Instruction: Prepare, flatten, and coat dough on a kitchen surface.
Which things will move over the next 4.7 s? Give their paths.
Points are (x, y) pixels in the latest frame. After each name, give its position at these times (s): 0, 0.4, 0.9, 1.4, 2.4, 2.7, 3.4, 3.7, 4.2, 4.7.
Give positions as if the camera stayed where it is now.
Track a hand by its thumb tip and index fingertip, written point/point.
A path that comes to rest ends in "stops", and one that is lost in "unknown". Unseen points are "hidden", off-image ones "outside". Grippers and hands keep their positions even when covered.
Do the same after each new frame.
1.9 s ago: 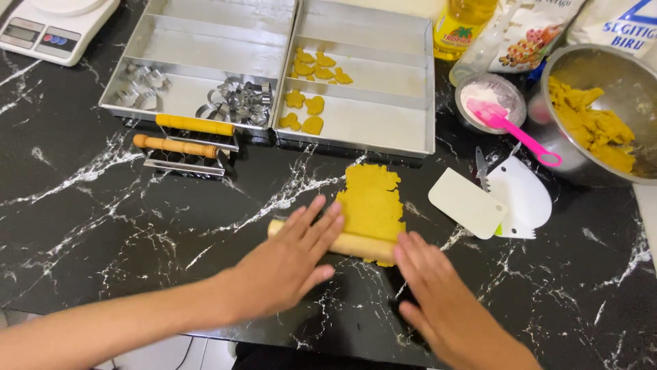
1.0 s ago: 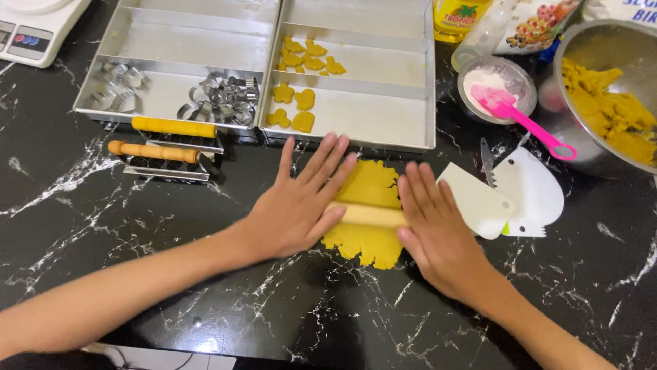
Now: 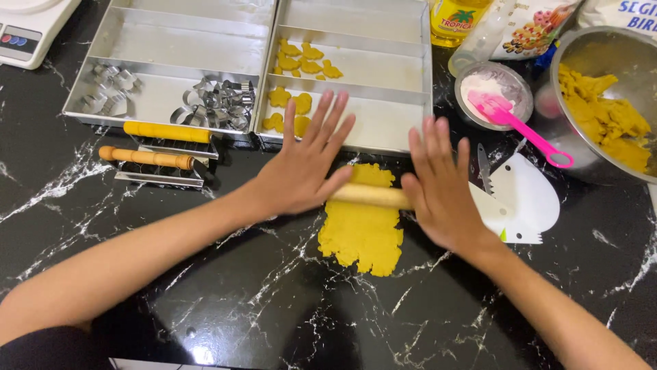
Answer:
wooden rolling pin: (365, 194) (358, 164) (361, 206) (353, 268) (371, 199) (377, 166) (387, 56) (389, 61) stops
left hand: (351, 169)/(349, 112) (346, 105)/(337, 49) (343, 191)/(333, 132) (321, 308)/(323, 249) (351, 180)/(353, 129) (346, 167)/(349, 120) (370, 179)/(384, 147) (383, 215)/(386, 172) (380, 215)/(375, 167) (379, 215)/(380, 179)
right hand: (406, 180)/(413, 134) (405, 116)/(429, 68) (404, 204)/(406, 154) (408, 345)/(401, 282) (397, 222)/(410, 184) (408, 204)/(423, 181) (406, 91)/(426, 80) (416, 133)/(433, 105) (394, 210)/(391, 183) (396, 209)/(390, 188)

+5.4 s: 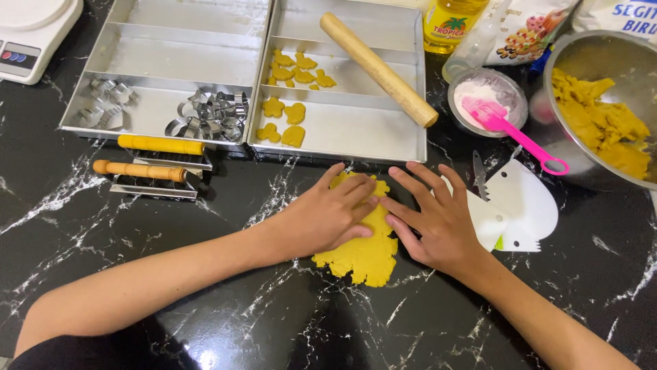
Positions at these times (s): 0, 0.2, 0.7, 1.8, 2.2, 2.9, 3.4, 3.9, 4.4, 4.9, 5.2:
white rectangular dough scraper: (481, 218) (481, 218) (481, 218) (481, 218) (481, 218) (460, 212) (456, 211) (443, 211) (422, 202) (419, 200) (417, 208)
left hand: (371, 236)/(373, 197) (367, 236)/(372, 195) (369, 236)/(379, 194) (369, 235)/(379, 196) (363, 235)/(376, 198) (361, 240)/(381, 200) (363, 242)/(381, 200) (364, 251)/(385, 210) (358, 248)/(373, 207) stops
right hand: (387, 218)/(382, 200) (389, 218)/(387, 199) (408, 200)/(408, 192) (393, 230)/(389, 208) (393, 231)/(386, 209) (427, 208)/(434, 180) (432, 227)/(454, 171) (428, 191)/(432, 167) (413, 186)/(411, 174) (413, 187)/(404, 169) (413, 202)/(397, 187)

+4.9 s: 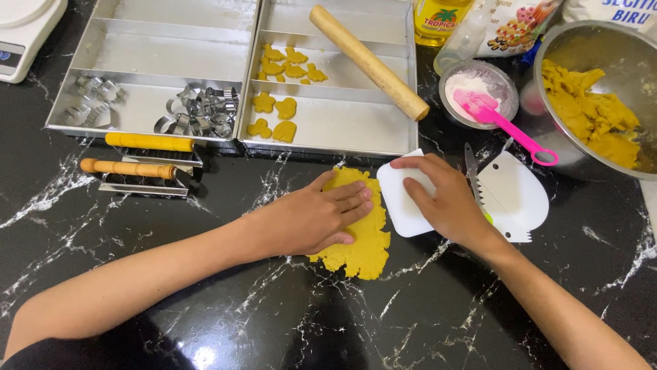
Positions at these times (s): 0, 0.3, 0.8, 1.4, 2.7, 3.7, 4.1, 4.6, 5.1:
flattened yellow dough sheet: (354, 225) (354, 226) (354, 225) (349, 228) (334, 232) (339, 237) (346, 219) (346, 206) (351, 204)
white rectangular dough scraper: (411, 194) (409, 202) (410, 210) (404, 215) (387, 219) (454, 191) stops
left hand: (353, 243)/(367, 203) (355, 246)/(367, 203) (354, 242)/(368, 202) (353, 250)/(392, 213) (341, 234)/(349, 217) (332, 210)/(346, 212) (338, 214)/(333, 193) (292, 225)/(333, 182) (311, 216)/(335, 174)
right hand: (406, 181)/(396, 164) (406, 197)/(389, 182) (402, 204)/(387, 190) (397, 207)/(385, 188) (387, 218)/(398, 201) (396, 223)/(407, 193) (367, 222)/(370, 217) (368, 198)/(367, 190) (366, 191)/(374, 194)

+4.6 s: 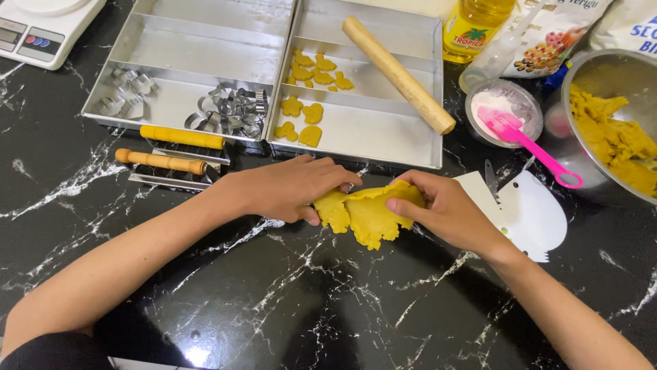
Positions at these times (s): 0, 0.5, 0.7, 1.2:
left hand: (315, 225)/(358, 186) (335, 218)/(361, 178) (343, 198)/(360, 175) (346, 218)/(368, 170)

